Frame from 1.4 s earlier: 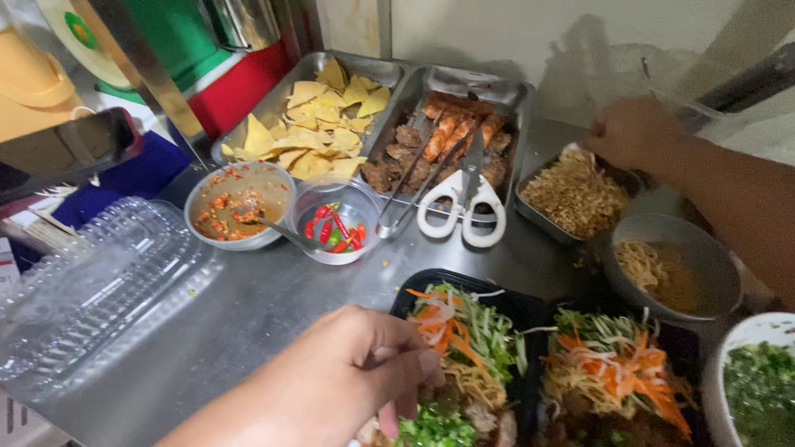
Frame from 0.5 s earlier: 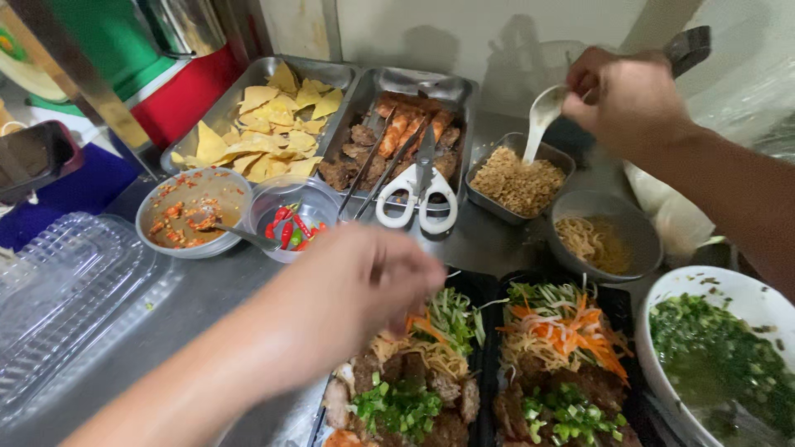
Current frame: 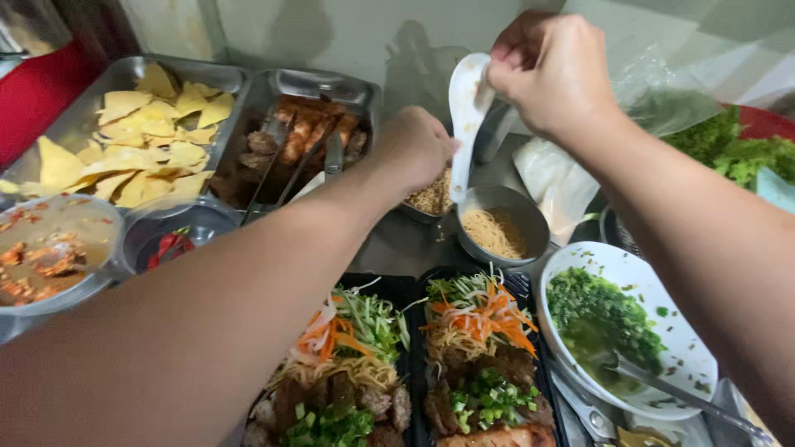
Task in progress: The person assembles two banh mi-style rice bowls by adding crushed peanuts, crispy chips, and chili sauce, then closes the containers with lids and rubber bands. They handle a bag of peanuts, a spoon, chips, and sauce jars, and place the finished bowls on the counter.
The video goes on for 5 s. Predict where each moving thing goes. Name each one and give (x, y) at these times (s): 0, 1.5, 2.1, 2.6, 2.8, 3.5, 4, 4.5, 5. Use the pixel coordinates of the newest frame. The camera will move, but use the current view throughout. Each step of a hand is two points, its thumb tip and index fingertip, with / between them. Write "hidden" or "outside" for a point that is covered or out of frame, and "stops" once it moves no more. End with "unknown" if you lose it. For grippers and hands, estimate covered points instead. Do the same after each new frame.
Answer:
white soup spoon: (466, 118) (469, 130) (458, 152) (395, 288) (387, 325) (404, 305) (460, 159) (453, 161) (532, 272)
left hand: (461, 147)/(449, 153) (329, 263)/(342, 275) (268, 281)/(282, 286) (241, 312)/(243, 320) (267, 326)/(260, 348) (267, 321)/(265, 339) (269, 306)/(268, 327) (268, 308)/(265, 332) (271, 312)/(269, 334)
right hand: (498, 66)/(503, 62) (480, 111)/(489, 117) (496, 142)/(495, 148) (450, 261)/(442, 275) (434, 289)/(425, 292) (475, 294)/(459, 278) (483, 138)/(489, 141) (487, 153)/(488, 158) (601, 269)/(589, 274)

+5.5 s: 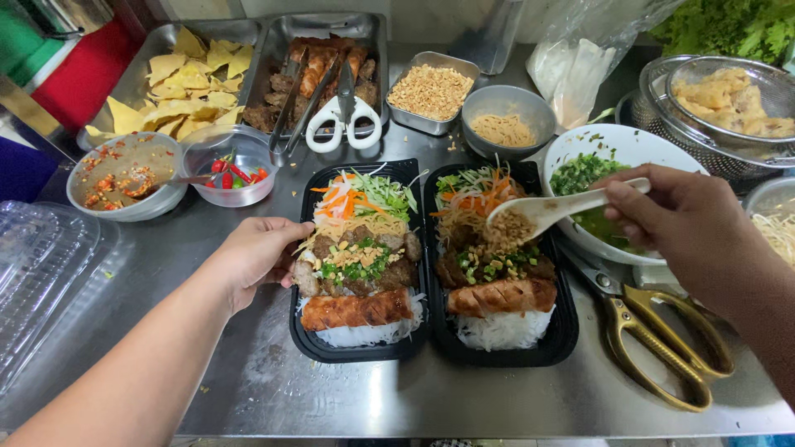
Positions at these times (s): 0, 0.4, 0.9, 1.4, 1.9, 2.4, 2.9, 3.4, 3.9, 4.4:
white soup spoon: (553, 209) (541, 209) (552, 187) (407, 202) (363, 206) (396, 142) (455, 40) (427, 95) (441, 90) (441, 90)
left hand: (311, 224)/(307, 247) (309, 221)/(309, 247) (305, 213)/(310, 240) (303, 211)/(310, 240) (300, 206)/(310, 239) (292, 207)/(301, 238) (284, 235)/(287, 252) (165, 171)/(178, 174) (210, 117)/(217, 107) (221, 86)/(219, 73)
right hand: (617, 192)/(605, 202) (603, 194)/(590, 198) (615, 160)/(595, 173) (450, 176)/(445, 175) (414, 184)/(409, 184) (480, 137)/(464, 139) (473, 37)/(469, 35) (407, 95)/(414, 57) (245, 128)/(245, 101) (300, 57)/(297, 63)

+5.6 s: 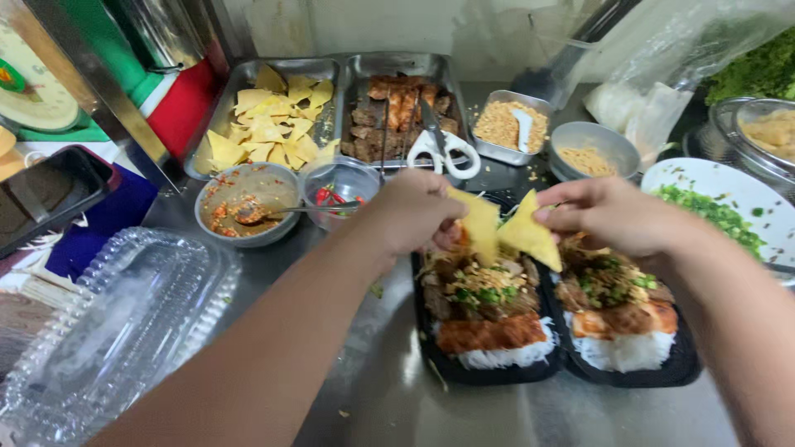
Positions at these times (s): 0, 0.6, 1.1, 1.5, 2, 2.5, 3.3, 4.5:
yellow triangular chip: (478, 221) (449, 248) stops
yellow triangular chip: (529, 232) (507, 249) stops
yellow triangular chip: hidden hidden hidden hidden (262, 120) (423, 173) (471, 325) hidden
yellow triangular chip: hidden hidden hidden hidden (317, 127) (495, 183) (520, 304) hidden
left hand: (460, 212)/(448, 221) (446, 233)/(415, 210) (314, 83)/(275, 83) (292, 170)/(276, 149) (262, 125)/(255, 129) (413, 180)/(419, 181) (444, 291)/(418, 287) (290, 143)/(278, 127)
right hand: (538, 215)/(535, 213) (496, 237)/(521, 222) (359, 117)/(368, 104) (327, 171)/(340, 142) (330, 119)/(337, 120) (522, 162)/(519, 159) (499, 288)/(523, 268) (328, 129)/(326, 123)

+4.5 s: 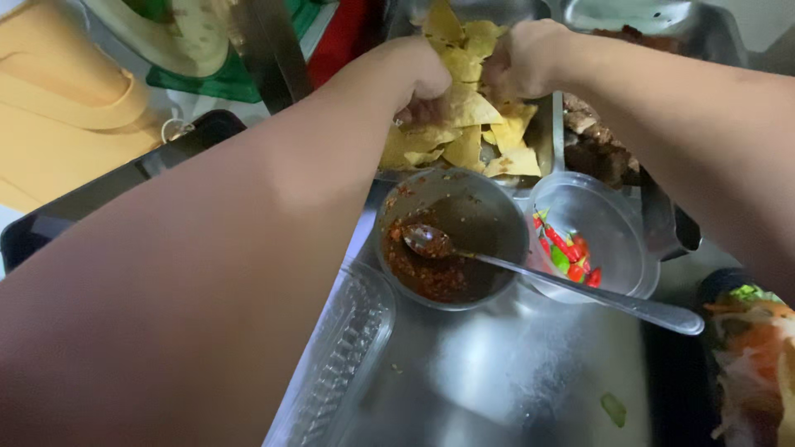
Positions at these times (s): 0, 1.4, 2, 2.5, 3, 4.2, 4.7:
right hand: (489, 96)/(484, 86) outside outside outside outside outside outside

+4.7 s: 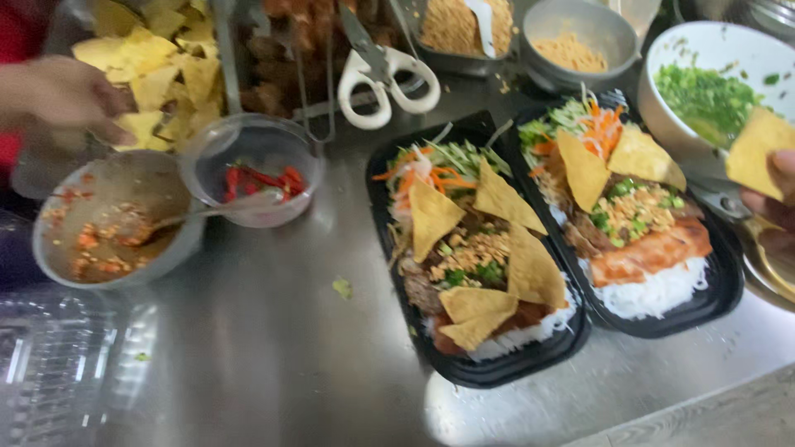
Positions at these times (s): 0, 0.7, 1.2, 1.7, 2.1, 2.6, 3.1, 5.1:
yellow triangular chip: (139, 130) (599, 162) (571, 173) (531, 180) (548, 212) (562, 225) stops
yellow triangular chip: (760, 151) (638, 194) (596, 191) (575, 193) (569, 198) (576, 199) (568, 201) (568, 201)
left hand: (139, 149)/(118, 122) (600, 144)/(571, 140) (548, 185)/(515, 168) (539, 187)/(500, 182) (549, 212)/(533, 224) (552, 233)/(515, 195) (556, 180)/(534, 185) outside
right hand: (722, 182)/(715, 173) (676, 211)/(673, 210) (630, 203)/(628, 198) (606, 196)/(602, 186) (598, 211)/(602, 195) (609, 213)/(618, 192) (645, 187)/(630, 137) outside

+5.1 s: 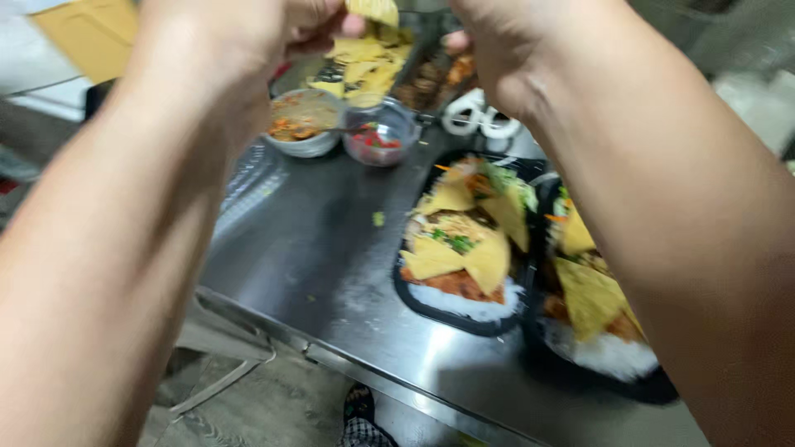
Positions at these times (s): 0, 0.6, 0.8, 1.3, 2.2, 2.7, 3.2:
yellow triangular chip: (373, 11) (165, 41) (160, 45) (159, 57) (161, 54) (168, 54) (198, 61)
left hand: outside/(318, 2) (168, 61)/(164, 43) (154, 60)/(158, 46) (157, 74)/(165, 60) (156, 73)/(163, 63) (157, 74)/(166, 65) (184, 78)/(194, 70)
right hand: outside (178, 13)/(203, 5) (165, 22)/(183, 11) (179, 35)/(190, 38) (214, 72)/(241, 55) (225, 80)/(239, 48) (249, 77)/(266, 47)

